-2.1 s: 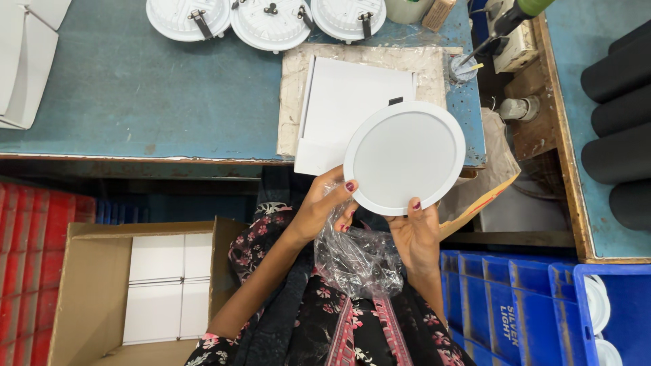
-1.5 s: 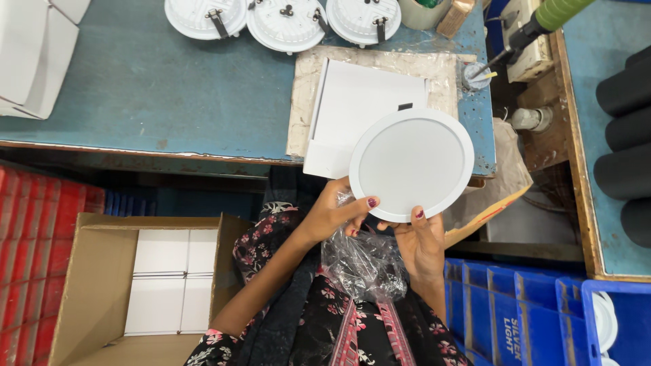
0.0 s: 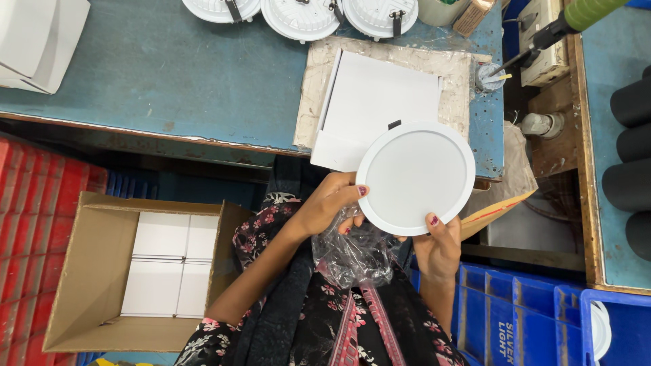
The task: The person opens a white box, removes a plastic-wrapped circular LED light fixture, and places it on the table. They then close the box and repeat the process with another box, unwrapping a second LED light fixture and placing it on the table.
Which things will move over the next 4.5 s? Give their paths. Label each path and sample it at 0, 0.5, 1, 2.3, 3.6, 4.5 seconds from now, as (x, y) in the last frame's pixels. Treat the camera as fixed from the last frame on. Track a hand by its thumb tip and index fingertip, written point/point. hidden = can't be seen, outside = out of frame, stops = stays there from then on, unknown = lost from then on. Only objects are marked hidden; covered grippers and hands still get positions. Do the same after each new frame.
round white LED light fixture: (416, 179) (421, 169) (323, 102) (97, 67) (105, 69) (105, 69)
clear plastic bag: (352, 252) (356, 253) (314, 224) (298, 210) (324, 245) hidden
white cardboard box: (378, 107) (378, 107) (378, 107) (378, 107) (378, 107) (400, 119)
left hand: (364, 186)/(378, 199) (383, 204)/(386, 201) (306, 149)/(317, 157) (93, 81)/(111, 94) (311, 187)/(307, 122) (338, 134)/(359, 106)
right hand: (434, 217)/(422, 193) (426, 213)/(420, 189) (322, 235)/(331, 178) (305, 232)/(299, 214) (341, 225)/(332, 233) (381, 154)/(386, 135)

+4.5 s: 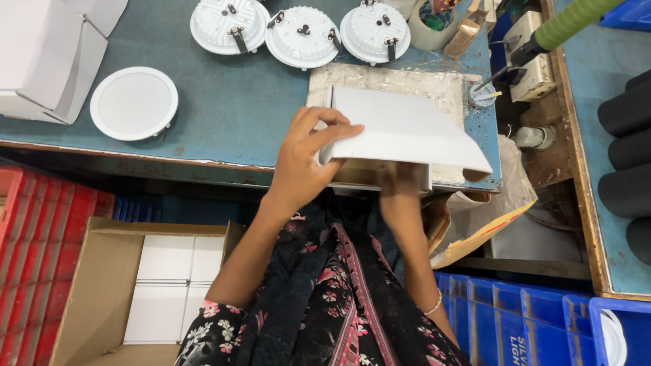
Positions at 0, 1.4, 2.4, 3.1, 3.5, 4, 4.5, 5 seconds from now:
white cardboard box: (399, 137) (391, 127) (388, 122) (381, 122) (375, 119) (377, 117) (381, 112) (385, 110)
left hand: (342, 154)/(359, 128) (335, 108)/(330, 90) (335, 102)/(309, 117) (332, 122)/(307, 84) (346, 133)/(338, 76) (332, 125)/(321, 82) (338, 137)/(325, 95) (340, 145)/(329, 107)
right hand: (383, 170)/(387, 153) (475, 124)/(472, 135) (461, 113)/(475, 129) (453, 112)/(467, 129) (450, 110)/(456, 83) (436, 132)/(443, 102) (398, 210)/(403, 165) outside/(333, 351)

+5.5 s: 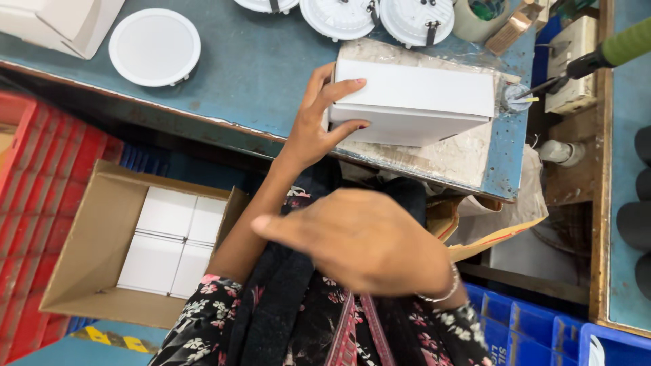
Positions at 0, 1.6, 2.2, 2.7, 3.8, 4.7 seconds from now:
large brown cardboard carton: (148, 244) (148, 244) (142, 234) (152, 238) (135, 251) (169, 233)
left hand: (368, 129)/(361, 84) (73, 87)/(37, 77) (237, 209)/(219, 207) (231, 213)/(227, 206) (234, 217)/(232, 213) (215, 230)/(211, 237)
right hand: (316, 241)/(273, 212) (440, 104)/(429, 100) (428, 93)/(422, 96) (425, 92)/(420, 95) (425, 76)/(417, 81) (441, 84)/(430, 82)

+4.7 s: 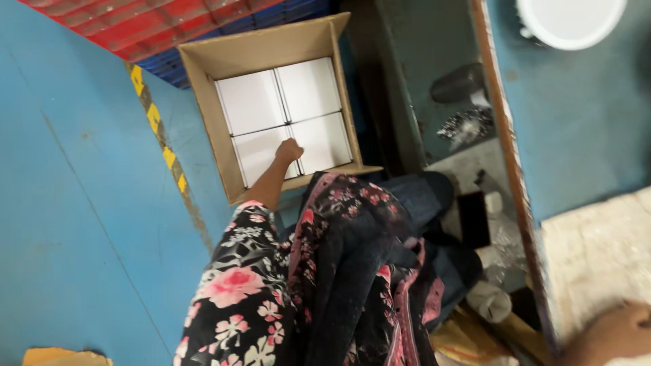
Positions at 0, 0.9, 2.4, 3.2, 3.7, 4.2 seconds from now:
white cardboard box: (320, 143) (313, 129) (583, 299) (579, 329) (603, 323) (601, 311)
left hand: (307, 147)/(297, 146) (302, 123)/(293, 102) (575, 259)/(577, 239) (611, 255)/(625, 240) (588, 265)/(643, 235) (586, 263)/(641, 233)
right hand: (611, 291)/(605, 279) (602, 289)/(598, 280) outside/(542, 332) (532, 338)/(515, 319) outside (575, 313)/(596, 294)

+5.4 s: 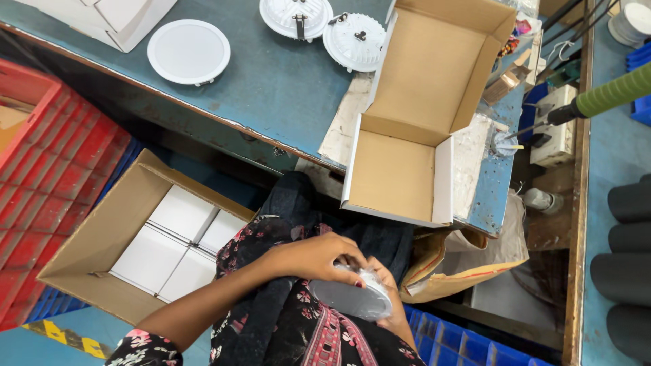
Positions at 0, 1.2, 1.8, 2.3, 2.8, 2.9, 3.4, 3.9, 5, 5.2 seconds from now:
round white LED light fixture: (351, 294) (376, 285) (405, 266) (368, 193) (367, 206) (362, 202) (358, 188) (362, 196) (421, 208) (414, 200)
clear plastic bag: (356, 287) (380, 275) (434, 253) (388, 200) (381, 210) (383, 208) (373, 197) (376, 202) (305, 226) (326, 247)
left hand: (358, 287)/(362, 269) (376, 264)/(375, 263) (374, 209)/(377, 218) (347, 209)/(344, 179) (344, 215)/(349, 189) (340, 210)/(345, 185) (340, 194)/(342, 180) (339, 196)/(344, 179) (280, 169)/(288, 146) (349, 194)/(357, 194)
right hand: (372, 274)/(367, 271) (383, 268)/(388, 262) (465, 251)/(463, 249) (453, 211)/(476, 200) (433, 232)/(441, 224) (464, 231)/(463, 228) (434, 252)/(428, 236) (439, 249)/(431, 225) (457, 230)/(443, 213) (449, 224)/(435, 208)

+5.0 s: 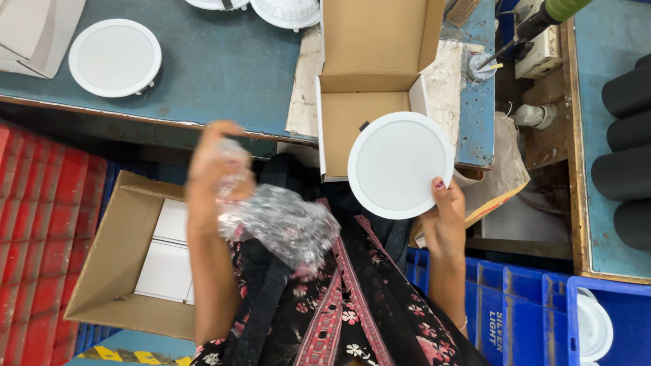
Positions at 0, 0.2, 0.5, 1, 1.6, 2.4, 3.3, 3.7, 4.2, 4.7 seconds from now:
white cardboard box: (370, 106) (370, 106) (370, 106) (370, 106) (370, 106) (370, 106) (370, 106) (370, 106) (374, 122) (387, 122)
round white LED light fixture: (401, 165) (390, 159) (387, 149) (370, 145) (356, 142) (357, 159) (240, 78) (248, 45) stops
clear plastic bag: (275, 219) (307, 231) (318, 232) (329, 230) (331, 226) (330, 234) (361, 212) (384, 108) (376, 104) hidden
left hand: (232, 166)/(235, 138) (317, 172)/(329, 168) (325, 162)/(341, 168) (326, 157)/(341, 168) (312, 156)/(330, 160) (312, 164)/(329, 171) (231, 90)/(249, 102) (246, 74)/(211, 61) outside (342, 131)/(360, 92)
right hand: (440, 180)/(425, 165) (431, 176)/(416, 161) (429, 173)/(416, 157) (424, 170)/(404, 155) (408, 169)/(388, 148) (413, 170)/(392, 169) (387, 207)/(367, 200) (390, 125)/(404, 99) (364, 145)/(386, 112) (361, 148)/(375, 121)

